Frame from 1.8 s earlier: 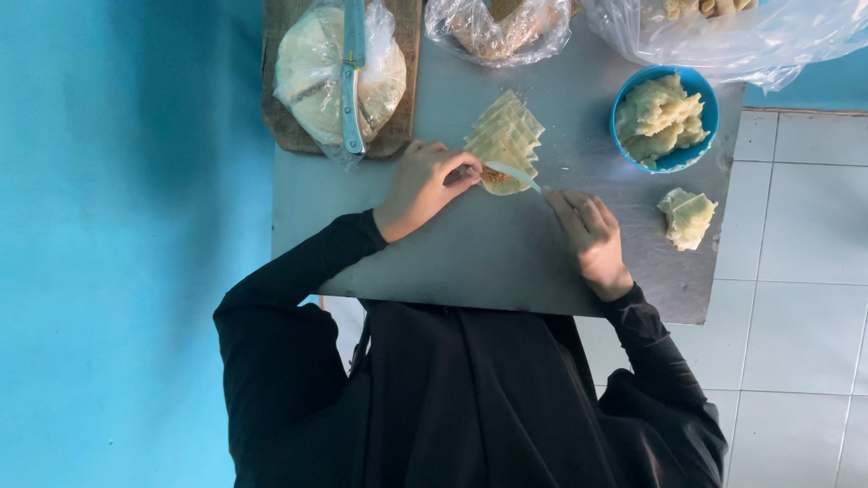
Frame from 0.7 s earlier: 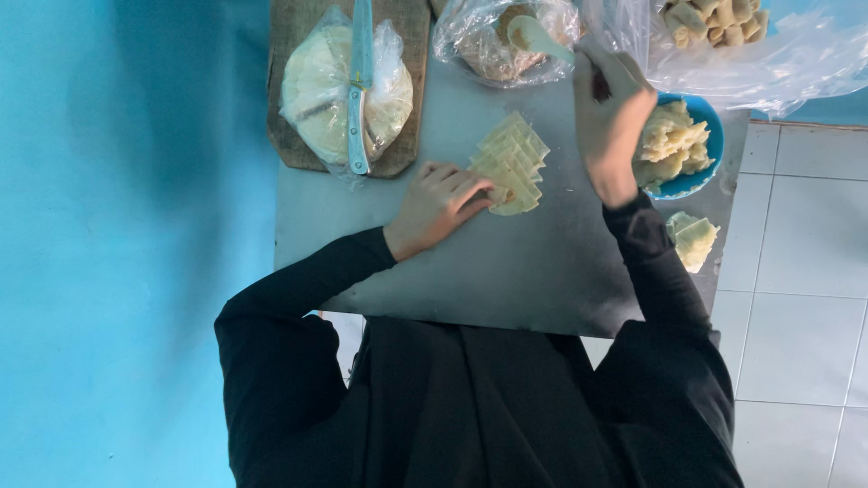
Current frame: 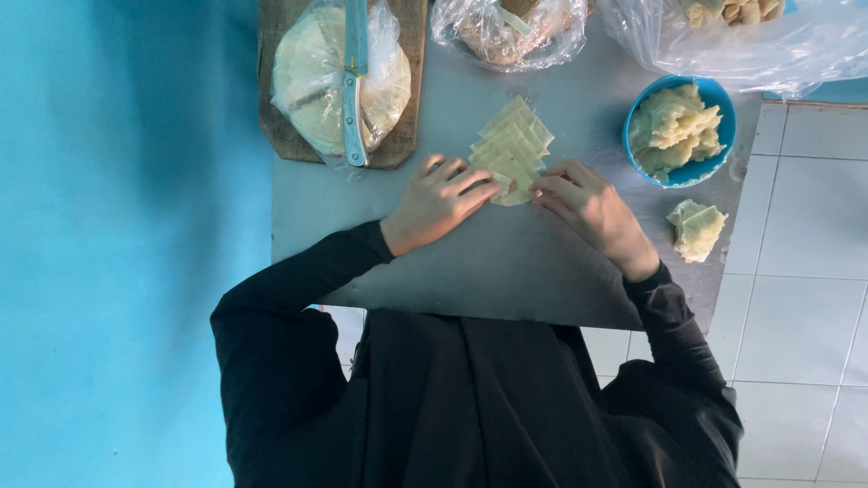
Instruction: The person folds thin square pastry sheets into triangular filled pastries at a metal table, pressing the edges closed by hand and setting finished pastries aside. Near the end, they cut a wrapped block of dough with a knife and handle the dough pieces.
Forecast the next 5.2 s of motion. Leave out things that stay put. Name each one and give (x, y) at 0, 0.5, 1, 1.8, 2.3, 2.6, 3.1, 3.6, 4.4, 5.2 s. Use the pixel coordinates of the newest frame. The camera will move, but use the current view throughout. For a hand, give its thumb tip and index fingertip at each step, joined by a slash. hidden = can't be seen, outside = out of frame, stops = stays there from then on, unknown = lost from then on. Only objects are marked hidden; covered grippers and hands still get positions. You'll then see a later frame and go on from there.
left hand: (482, 199)/(495, 186) (483, 199)/(491, 181) (472, 194)/(489, 185) (476, 192)/(495, 181) (485, 205)/(488, 183) (493, 206)/(486, 184) (494, 205)/(486, 186) (492, 192)/(490, 182) (488, 186)/(493, 172) (492, 184)/(490, 176)
right hand: (540, 205)/(538, 184) (533, 205)/(518, 183) (519, 197)/(514, 180) (529, 203)/(511, 179) (536, 206)/(515, 187) (525, 190)/(520, 175) (522, 184)/(521, 172) (519, 180)/(526, 164) (535, 194)/(522, 174) (529, 176)/(521, 165)

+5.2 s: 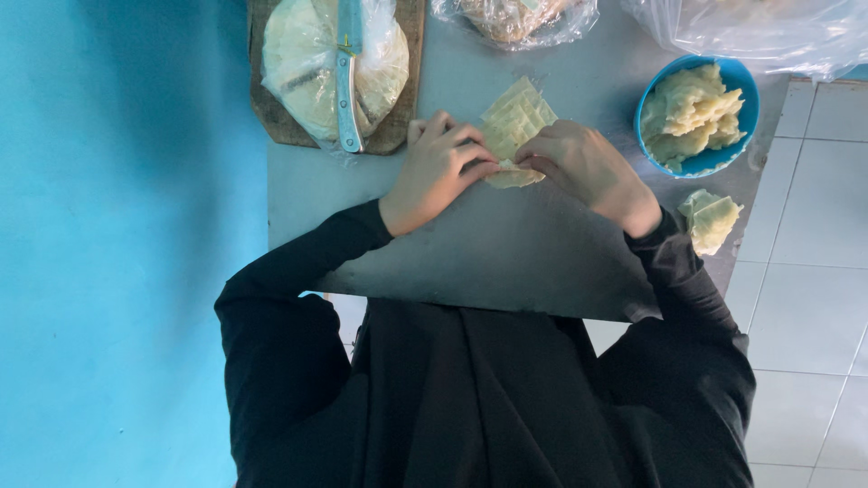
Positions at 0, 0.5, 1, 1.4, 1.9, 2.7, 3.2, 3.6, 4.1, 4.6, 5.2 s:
thin pale yellow pastry sheet: (509, 165) (509, 160) (507, 157) (509, 153) (508, 144) (511, 140) (509, 137) (509, 136) (511, 105) (559, 136) outside
left hand: (491, 174)/(489, 165) (494, 163)/(480, 154) (492, 168)/(483, 156) (496, 158)/(479, 150) (497, 149)/(503, 138) (501, 144)/(505, 127) (501, 143)/(503, 124) (499, 146)/(499, 110) (471, 158)/(470, 145) (479, 169)/(487, 148) (473, 166)/(488, 151)
right hand: (530, 166)/(521, 153) (527, 160)/(529, 151) (528, 169)/(529, 152) (528, 158)/(539, 152) (527, 151)/(518, 134) (523, 147)/(520, 130) (523, 141)/(518, 120) (521, 141)/(524, 110) (523, 115)/(521, 93) (568, 142)/(566, 122) outside

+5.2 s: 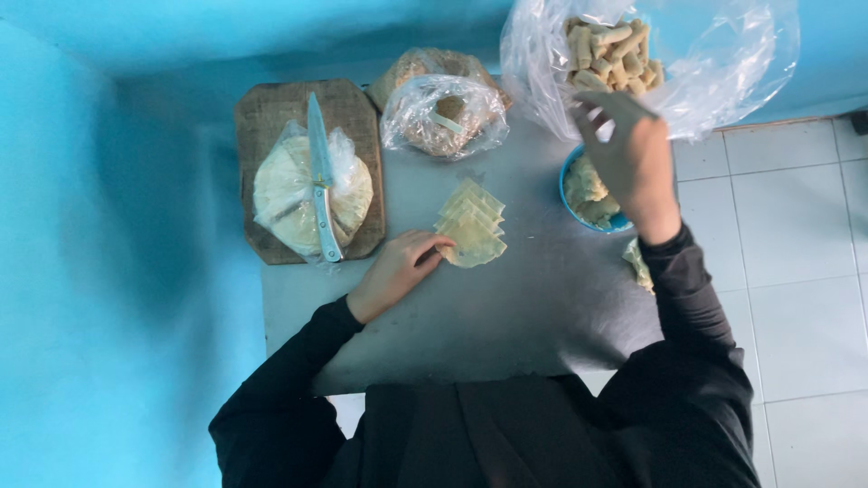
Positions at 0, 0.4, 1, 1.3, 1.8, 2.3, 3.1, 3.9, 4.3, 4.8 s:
small pale green plastic spoon: (446, 122) (446, 122) (450, 122) (438, 129) (439, 121) (457, 117) (478, 131) (492, 243) stops
right hand: (575, 114)/(578, 97) (452, 136)/(451, 112) (476, 143)/(460, 109) (463, 165)/(449, 141) (453, 138)/(445, 121) (477, 133)/(472, 120) (518, 148)/(507, 134) (530, 255)/(520, 247) stops

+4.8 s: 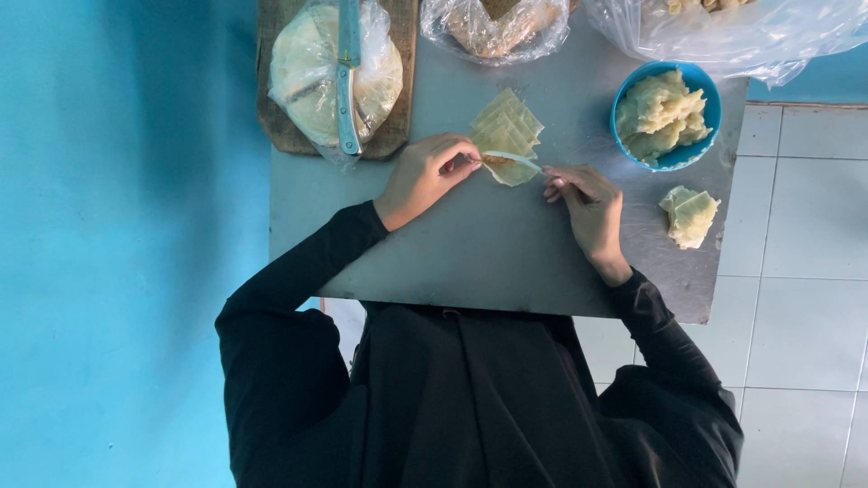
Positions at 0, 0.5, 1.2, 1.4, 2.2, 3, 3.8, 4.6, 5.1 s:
small pale green plastic spoon: (514, 159) (514, 157) (520, 163) (531, 160) (530, 7) (513, 9) stops
left hand: (478, 166)/(473, 157) (478, 165)/(473, 156) (474, 172)/(475, 162) (474, 168)/(477, 156) (474, 168)/(488, 146) (461, 173)/(484, 155) (462, 166)/(486, 153) (469, 162)/(491, 153) (476, 175)/(485, 154)
right hand: (558, 179)/(549, 168) (561, 179)/(551, 168) (567, 166)/(552, 161) (580, 163)/(564, 158) (571, 18)/outside (539, 167)/(536, 151) (518, 167)/(504, 142) (529, 175)/(505, 149) (529, 179)/(512, 161)

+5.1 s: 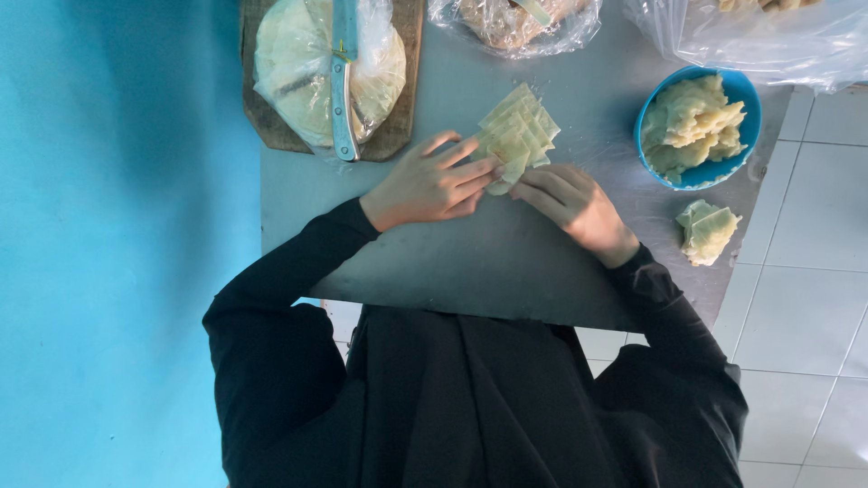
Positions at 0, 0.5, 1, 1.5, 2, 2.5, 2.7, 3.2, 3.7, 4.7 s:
thin pale yellow pastry sheet: (505, 175) (510, 171) (506, 168) (508, 165) (507, 166) (508, 164) (508, 164) (510, 156) (504, 150) (505, 149)
left hand: (478, 194)/(489, 172) (494, 178)/(497, 167) (485, 183)/(488, 167) (487, 174)/(486, 164) (492, 173)/(494, 155) (488, 173)/(488, 161) (486, 173)/(487, 163) (495, 159)/(483, 154) (496, 152)/(487, 144) (496, 156)/(485, 147)
right hand: (535, 205)/(518, 187) (525, 177)/(523, 165) (521, 188)/(524, 173) (525, 175)/(529, 164) (522, 178)/(526, 165) (526, 173)/(526, 159) (525, 183)/(530, 165) (524, 163)/(536, 154) (518, 157)/(513, 142) (516, 157)/(517, 146)

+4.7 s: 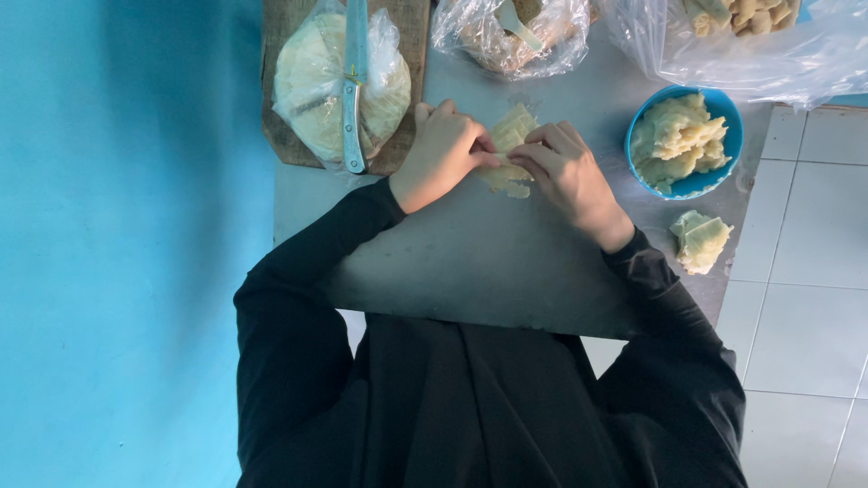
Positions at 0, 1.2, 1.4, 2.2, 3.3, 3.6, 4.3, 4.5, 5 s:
small pale green plastic spoon: (518, 27) (518, 27) (518, 27) (518, 27) (518, 27) (518, 27) (505, 10) (505, 19) (533, 2)
thin pale yellow pastry sheet: (505, 157) (516, 142) (516, 138) (512, 106) outside outside hidden hidden hidden
left hand: (497, 164)/(487, 156) (505, 143)/(509, 132) (509, 146)/(510, 133) (466, 172)/(464, 157) (479, 173)/(493, 155) (460, 180)/(490, 160) (456, 180)/(473, 165) stops
right hand: (515, 164)/(516, 153) (526, 154)/(525, 138) (533, 155)/(524, 133) (526, 126)/(522, 96) outside outside (522, 48)/(514, 6) (526, 25)/(517, 7) (569, 7)/outside

